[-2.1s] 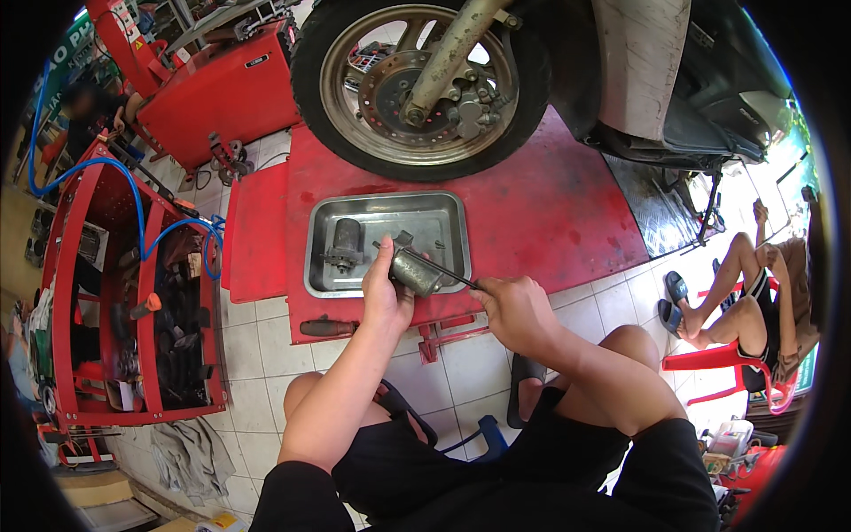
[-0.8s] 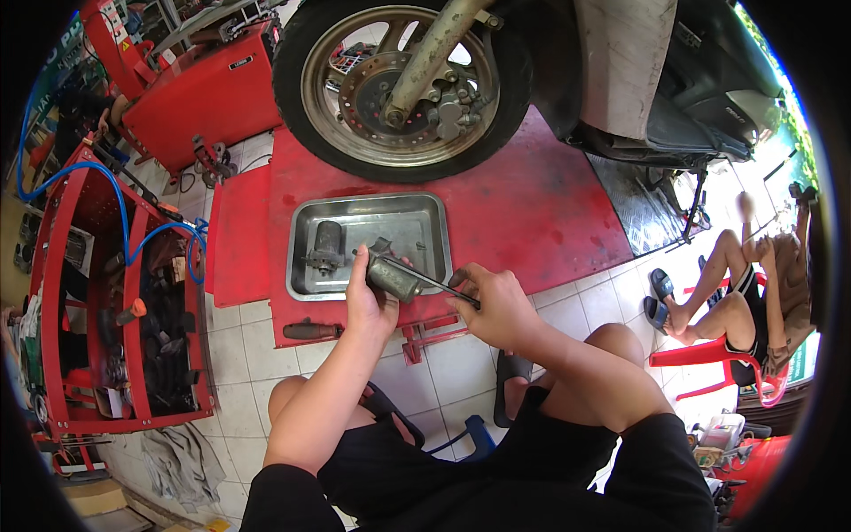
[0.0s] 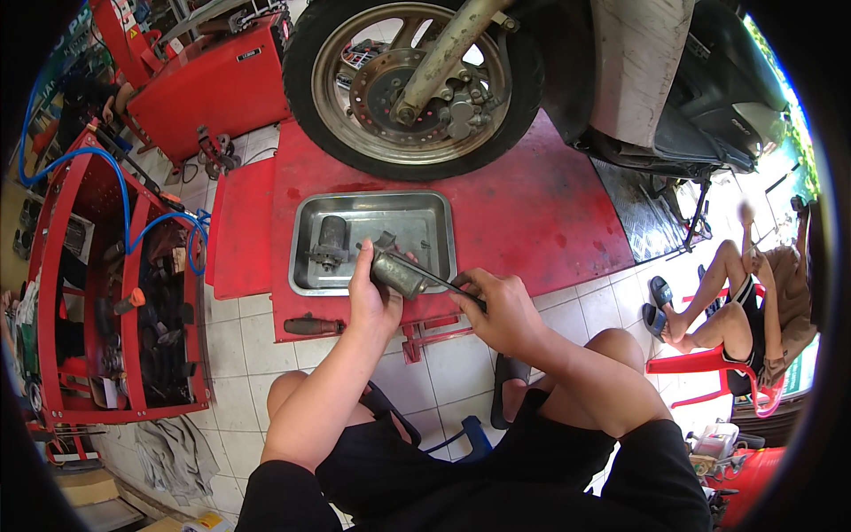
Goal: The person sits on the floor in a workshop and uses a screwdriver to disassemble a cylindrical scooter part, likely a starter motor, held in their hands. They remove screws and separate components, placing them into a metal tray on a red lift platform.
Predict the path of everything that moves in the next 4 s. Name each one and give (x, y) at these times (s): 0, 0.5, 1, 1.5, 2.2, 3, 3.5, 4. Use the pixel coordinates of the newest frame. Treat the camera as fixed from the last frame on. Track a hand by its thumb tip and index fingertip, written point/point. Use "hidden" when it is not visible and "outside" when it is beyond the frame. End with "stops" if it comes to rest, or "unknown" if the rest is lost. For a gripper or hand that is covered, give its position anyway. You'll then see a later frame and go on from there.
cylindrical metal starter motor: (396, 271) (396, 269) (398, 268) (396, 264) (346, 236) (424, 278) (450, 296) (431, 289)
black three-way socket wrench: (475, 298) (463, 295) (456, 297) (453, 295) (424, 251) (440, 234) (505, 221) (465, 278)
left hand: (361, 240)/(387, 241) (362, 239)/(388, 236) (361, 238)/(387, 231) (359, 233)/(387, 230) (284, 227)/(326, 206) (368, 270)/(417, 240) (406, 275)/(456, 262) (397, 263)/(426, 258)
right hand: (459, 298)/(466, 285) (454, 296)/(459, 287) (452, 298)/(456, 296) (455, 296)/(453, 297) (436, 256)/(434, 254) (453, 240)/(448, 235) (504, 232)/(503, 223) (448, 292)/(448, 273)

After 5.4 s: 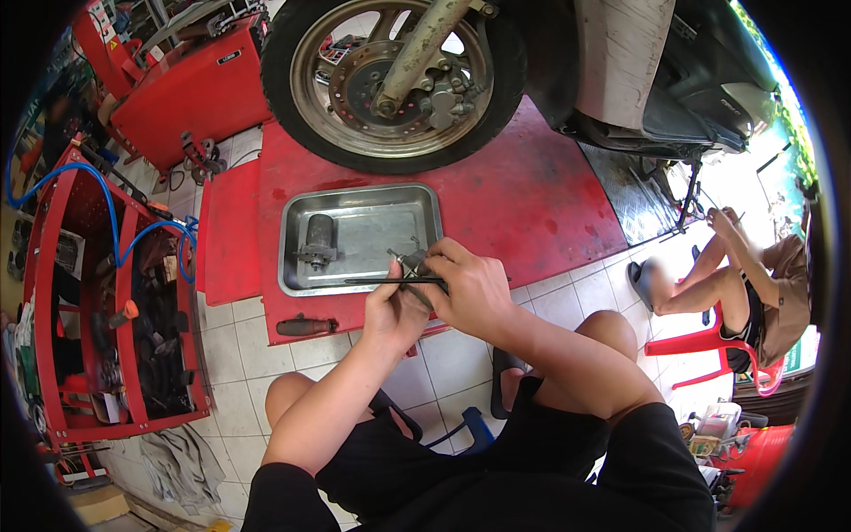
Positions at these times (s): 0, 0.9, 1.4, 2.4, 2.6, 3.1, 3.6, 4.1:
cylindrical metal starter motor: (416, 273) (389, 260) (390, 260) (394, 263) (394, 262) (378, 251) stops
black three-way socket wrench: (425, 281) (467, 272) (462, 273) (457, 290) (458, 291) (470, 280) stops
left hand: (388, 263)/(411, 257) (350, 238)/(376, 232) (350, 237)/(377, 233) (356, 240)/(384, 234) (386, 246)/(392, 239) (367, 239)/(366, 229) (375, 245)/(371, 231) (373, 247)/(367, 231)
right hand: (423, 285)/(432, 272) (457, 276)/(467, 268) (453, 276)/(461, 266) (450, 303)/(450, 278) (446, 305)/(449, 283) (458, 288)/(461, 264) (457, 283)/(459, 267) (455, 278)/(455, 263)

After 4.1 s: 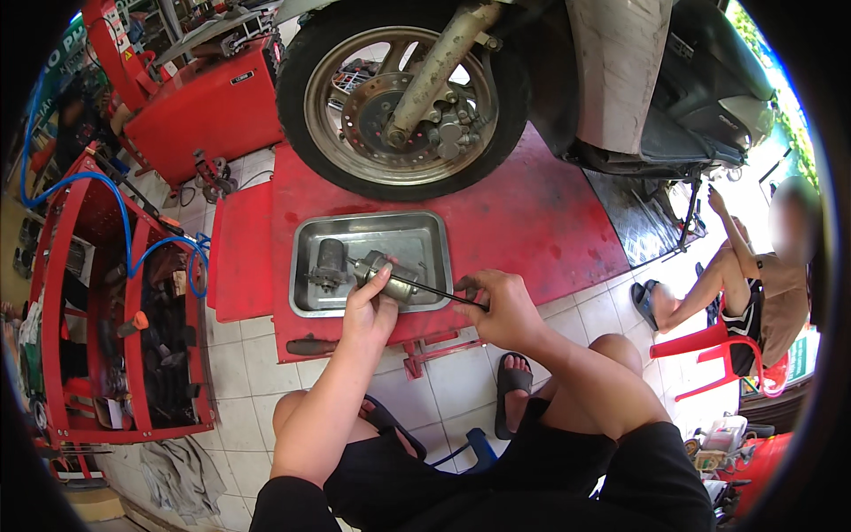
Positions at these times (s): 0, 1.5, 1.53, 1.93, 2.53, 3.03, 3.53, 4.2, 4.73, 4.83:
cylindrical metal starter motor: (387, 277) (390, 286) (391, 285) (389, 283) (405, 290) (406, 287) (402, 296) (409, 289) (396, 284) (399, 285)
black three-way socket wrench: (476, 305) (460, 298) (461, 296) (456, 301) (470, 299) (461, 304) (444, 310) (462, 302) stops
left hand: (384, 271)/(378, 255) (377, 269)/(382, 261) (377, 269)/(381, 261) (375, 270)/(379, 262) (386, 272)/(393, 265) (371, 263)/(396, 260) (386, 277)/(396, 266) (376, 266)/(387, 259) (361, 261)/(386, 257) (363, 261)/(388, 258)
right hand: (462, 301)/(463, 287) (460, 305)/(457, 286) (460, 303)/(458, 285) (449, 303)/(452, 282) (464, 308)/(466, 290) (461, 306)/(462, 303) (444, 311)/(453, 317) (451, 311)/(458, 298) stops

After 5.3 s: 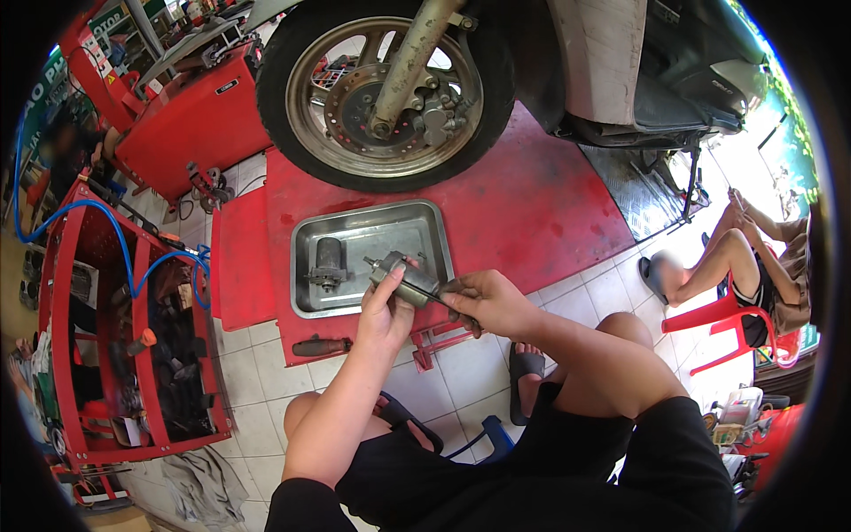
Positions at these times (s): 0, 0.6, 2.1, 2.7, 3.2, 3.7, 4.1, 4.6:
cylindrical metal starter motor: (407, 281) (385, 272) (397, 275) (382, 269) (381, 277) (376, 270) (316, 261) (318, 260)
black three-way socket wrench: (451, 305) (453, 298) (452, 320) (425, 304) (427, 298) (458, 288) (429, 260) (398, 264)
left hand: (396, 269)/(398, 255) (356, 257)/(364, 250) (362, 262)/(386, 247) (348, 261)/(373, 246) (347, 261)/(373, 247) (338, 256)/(351, 244) (274, 255)/(292, 244) (285, 253)/(297, 241)
right hand: (447, 304)/(444, 299) (449, 309)/(456, 301) (450, 315)/(448, 328) (428, 305)/(431, 312) (428, 301)/(436, 304) (437, 297)/(446, 292) (435, 272)/(437, 264) (412, 265)/(412, 262)

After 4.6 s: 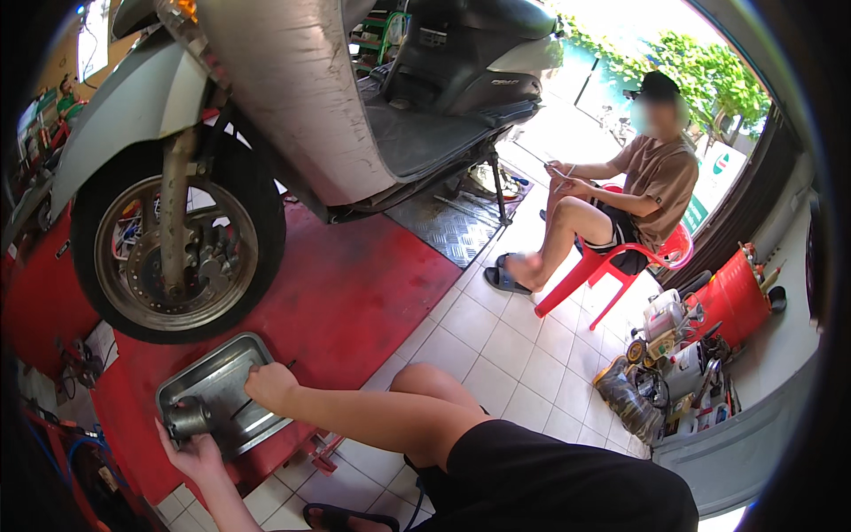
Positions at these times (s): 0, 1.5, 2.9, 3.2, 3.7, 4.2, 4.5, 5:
cylindrical metal starter motor: (187, 418) (266, 451) (222, 405) (221, 409) (217, 400) (229, 393) (231, 389) (213, 397)
black three-way socket wrench: (254, 395) (308, 350) (260, 347) (258, 368) (265, 380) (292, 395) (290, 394) (265, 394)
left hand: (158, 421)/(164, 406) (221, 458)/(230, 429) (181, 395)/(193, 388) (173, 402)/(189, 392) (157, 406)/(190, 375) (153, 433)/(175, 373) (166, 413)/(193, 352) (151, 406)/(190, 359)
right hand: (265, 391)/(265, 388) (312, 357)/(307, 345) (254, 361)/(252, 353) (260, 381)/(256, 381) (250, 422)/(259, 381) (262, 390)/(271, 405) (258, 390)/(265, 407) (239, 396)/(258, 410)

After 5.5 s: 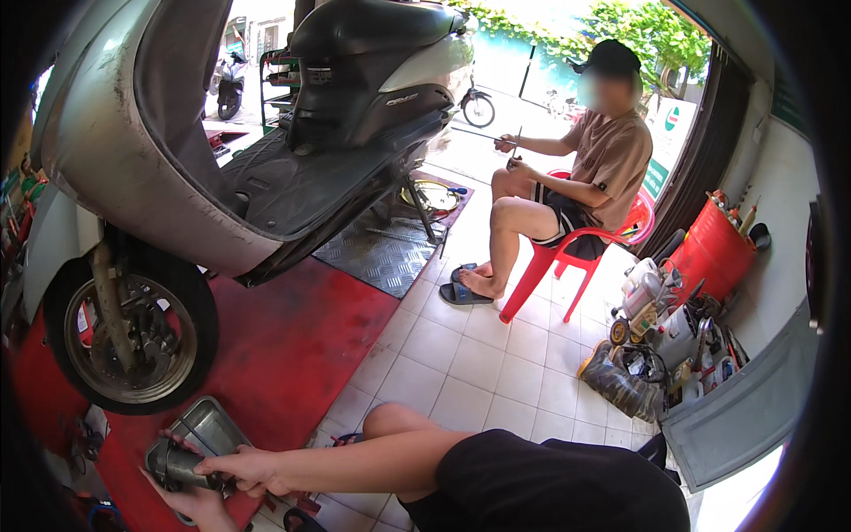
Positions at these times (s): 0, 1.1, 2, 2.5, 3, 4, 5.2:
cylindrical metal starter motor: (179, 465) (192, 469) (201, 476) (212, 483) (220, 482) (209, 487) (227, 478)
black three-way socket wrench: (222, 479) (205, 404) (200, 441) (217, 441) (215, 455) (198, 461) (215, 448)
left hand: (143, 458)/(160, 431) (157, 466)/(167, 445) (169, 469)/(184, 444) (172, 482)/(191, 453) (182, 478)/(201, 452) (179, 477)/(193, 453) (190, 473)/(207, 448)
right hand: (199, 466)/(220, 475) (199, 438)/(197, 435) (205, 464)/(204, 446) (220, 476)/(216, 463) (214, 479)/(209, 465) (205, 482)/(205, 462) (216, 478)/(214, 455)

